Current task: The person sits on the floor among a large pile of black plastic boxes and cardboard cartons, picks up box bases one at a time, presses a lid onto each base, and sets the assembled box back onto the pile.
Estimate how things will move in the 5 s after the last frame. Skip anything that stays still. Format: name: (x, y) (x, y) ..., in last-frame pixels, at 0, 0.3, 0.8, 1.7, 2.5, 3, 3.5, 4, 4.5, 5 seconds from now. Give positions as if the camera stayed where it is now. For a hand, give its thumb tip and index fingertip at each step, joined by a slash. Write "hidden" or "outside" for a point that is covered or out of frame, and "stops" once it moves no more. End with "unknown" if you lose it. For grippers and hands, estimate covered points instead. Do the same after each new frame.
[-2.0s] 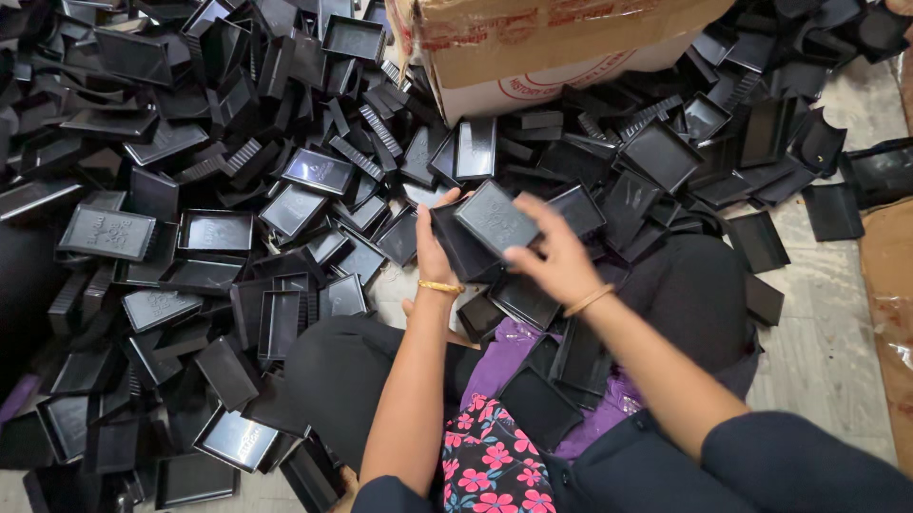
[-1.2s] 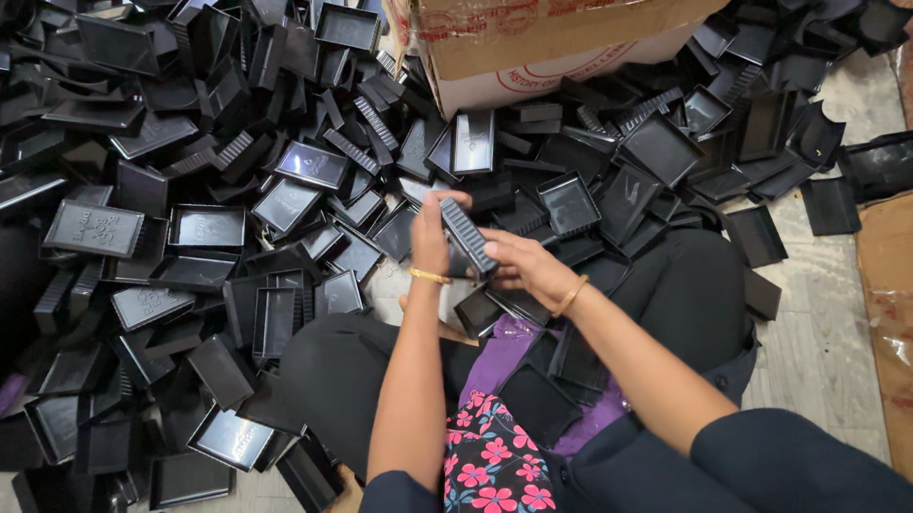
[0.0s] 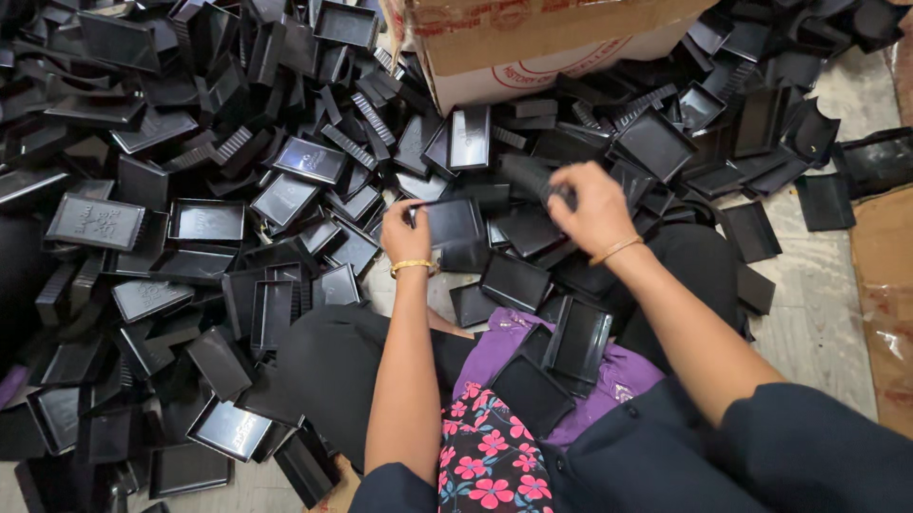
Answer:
black plastic box base: (451, 232) (407, 182) (402, 193) (426, 223) (438, 238) (433, 201) hidden hidden hidden hidden
black plastic box lid: hidden hidden hidden (451, 214) (446, 234) (436, 194) hidden hidden hidden hidden
black plastic box base: hidden hidden hidden hidden hidden hidden (408, 227) (420, 229) (423, 225) (429, 245)
black embossed box lid: (535, 178) (526, 155) stops
left hand: (423, 201)/(414, 196) (412, 196)/(395, 181) (358, 189)/(398, 158) (393, 186)/(420, 172) (404, 187)/(444, 187) (373, 191)/(408, 200) (437, 223)/(416, 224) (392, 181)/(409, 178) (393, 191)/(419, 172) (371, 202)/(392, 209)
right hand: (551, 206)/(556, 183) (496, 270)/(493, 238) (465, 294)/(456, 285) (448, 244)/(447, 195) (449, 231)/(450, 211) (450, 221)/(476, 200) (465, 237)/(456, 226) (428, 232)/(441, 218) (427, 237)/(440, 193) (437, 271)/(449, 238)

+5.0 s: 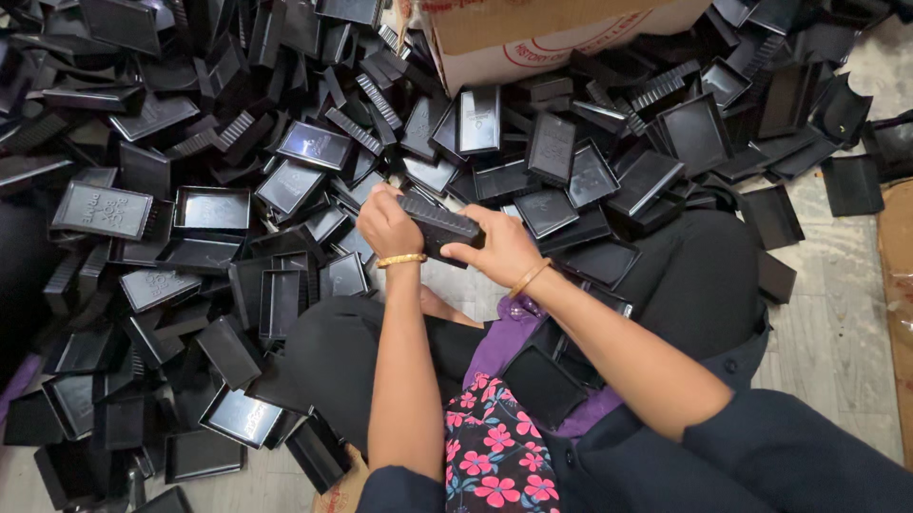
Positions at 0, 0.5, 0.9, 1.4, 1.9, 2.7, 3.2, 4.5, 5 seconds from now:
black plastic box base: hidden hidden hidden hidden (549, 170) (462, 227) (450, 224) (465, 8) hidden
black plastic box lid: hidden hidden hidden hidden hidden hidden (514, 186) outside hidden
left hand: (377, 188)/(398, 195) (315, 208)/(329, 196) (254, 235)/(260, 219) (301, 183)/(317, 173) (349, 173)/(372, 170) (414, 177)/(428, 161) (404, 171)/(433, 164) (354, 191)/(356, 179) (402, 176)/(394, 164)
right hand: (445, 259)/(457, 225) (513, 72)/(516, 41) (519, 224)/(516, 174) (553, 172)/(562, 134) (551, 202)/(572, 155) (493, 222)/(507, 200) (502, 232)/(529, 182) (522, 19)/(517, 17) (507, 217)/(505, 210)

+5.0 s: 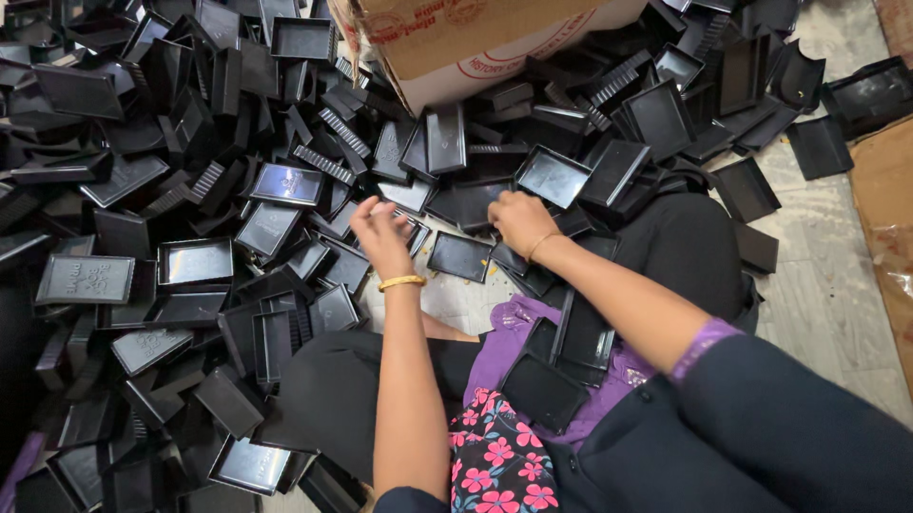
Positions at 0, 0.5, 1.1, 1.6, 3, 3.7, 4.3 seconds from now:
black plastic box base: (459, 255) (456, 246) (367, 236) (434, 238) hidden hidden hidden
black plastic box base: hidden hidden hidden hidden (444, 214) (391, 224) (373, 230)
left hand: (381, 200)/(372, 189) (439, 212)/(410, 204) (333, 206)/(327, 203) (405, 201)/(426, 195) (453, 214)/(446, 209) (391, 234)/(380, 200) (304, 226)/(333, 196)
right hand: (492, 224)/(489, 218) (470, 256)/(463, 244) (465, 262)/(468, 254) (447, 252)/(459, 193) (543, 60)/(544, 24) (519, 221)/(515, 170) (483, 260)/(497, 252)

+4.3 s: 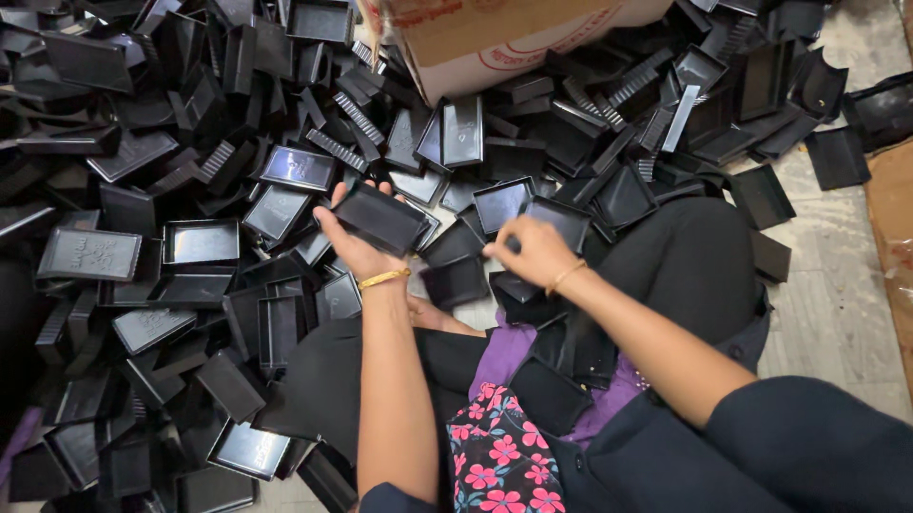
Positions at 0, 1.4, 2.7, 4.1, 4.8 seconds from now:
black plastic box base: (381, 219) (430, 232) (439, 244) hidden hidden
left hand: (312, 212)/(342, 183) (390, 192)/(417, 176) (366, 198)/(408, 216) (449, 196)/(424, 175) (390, 200)/(383, 188)
right hand: (489, 255)/(503, 248) (445, 250)/(446, 229) (468, 259)/(458, 234) (461, 237)/(472, 226) (499, 150)/(492, 90)

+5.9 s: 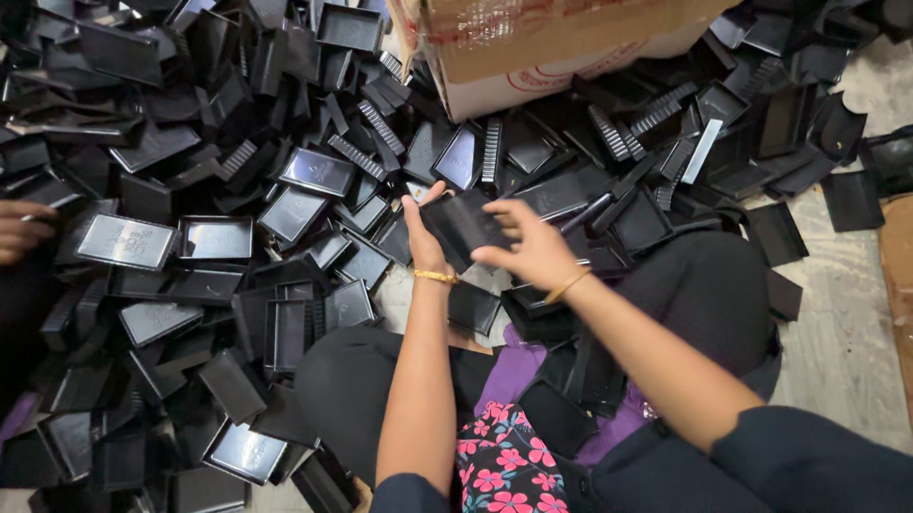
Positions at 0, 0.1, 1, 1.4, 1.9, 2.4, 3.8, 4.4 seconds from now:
black embossed box lid: (475, 225) (465, 229) (450, 238) hidden hidden hidden hidden hidden
black plastic box base: hidden hidden hidden hidden (412, 240) (460, 229) (449, 243) (464, 254)
black embossed box lid: hidden hidden hidden hidden hidden (487, 222) (470, 244) (469, 249)
left hand: (402, 196)/(441, 182) (405, 199)/(447, 184) (386, 207)/(419, 225) (373, 206)/(394, 196) (401, 208)/(381, 200) (434, 195)/(476, 194) (407, 198)/(448, 190) (424, 196)/(430, 210)
right hand: (481, 259)/(493, 208) (463, 263)/(475, 213) (466, 273)/(475, 255) (457, 194)/(462, 162) (446, 211)/(448, 172) (511, 203)/(499, 179) (465, 254)/(480, 212) (482, 234)/(470, 240)

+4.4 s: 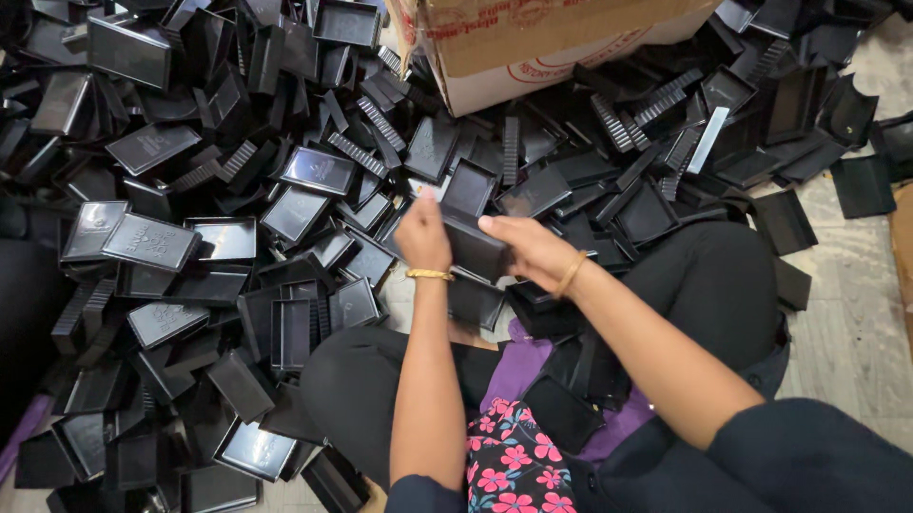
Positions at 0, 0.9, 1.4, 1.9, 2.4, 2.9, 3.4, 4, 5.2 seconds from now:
black plastic box base: (469, 190) (471, 218) (465, 229) (468, 235) (459, 249) (450, 219) hidden hidden hidden
black plastic box lid: hidden hidden hidden (506, 225) (468, 245) (453, 212) hidden hidden hidden
black plastic box base: hidden hidden hidden hidden (416, 248) (420, 249) (423, 250) (426, 230) (472, 248)
black plastic box lid: hidden hidden hidden hidden hidden hidden hidden (513, 217) (478, 241)
left hand: (426, 192)/(433, 205) (399, 194)/(396, 193) (454, 229)/(426, 204) (442, 201)/(446, 203) (428, 199)/(463, 189) (387, 203)/(416, 199) (485, 232)/(467, 219) (373, 209)/(405, 189) (434, 197)/(438, 220)
right hand: (485, 229)/(474, 235) (481, 241)/(473, 242) (559, 234)/(536, 205) (495, 255)/(514, 193) (472, 256)/(473, 227) (473, 228)/(487, 206) (576, 210)/(539, 173) (511, 255)/(511, 210) (483, 262)/(497, 250)

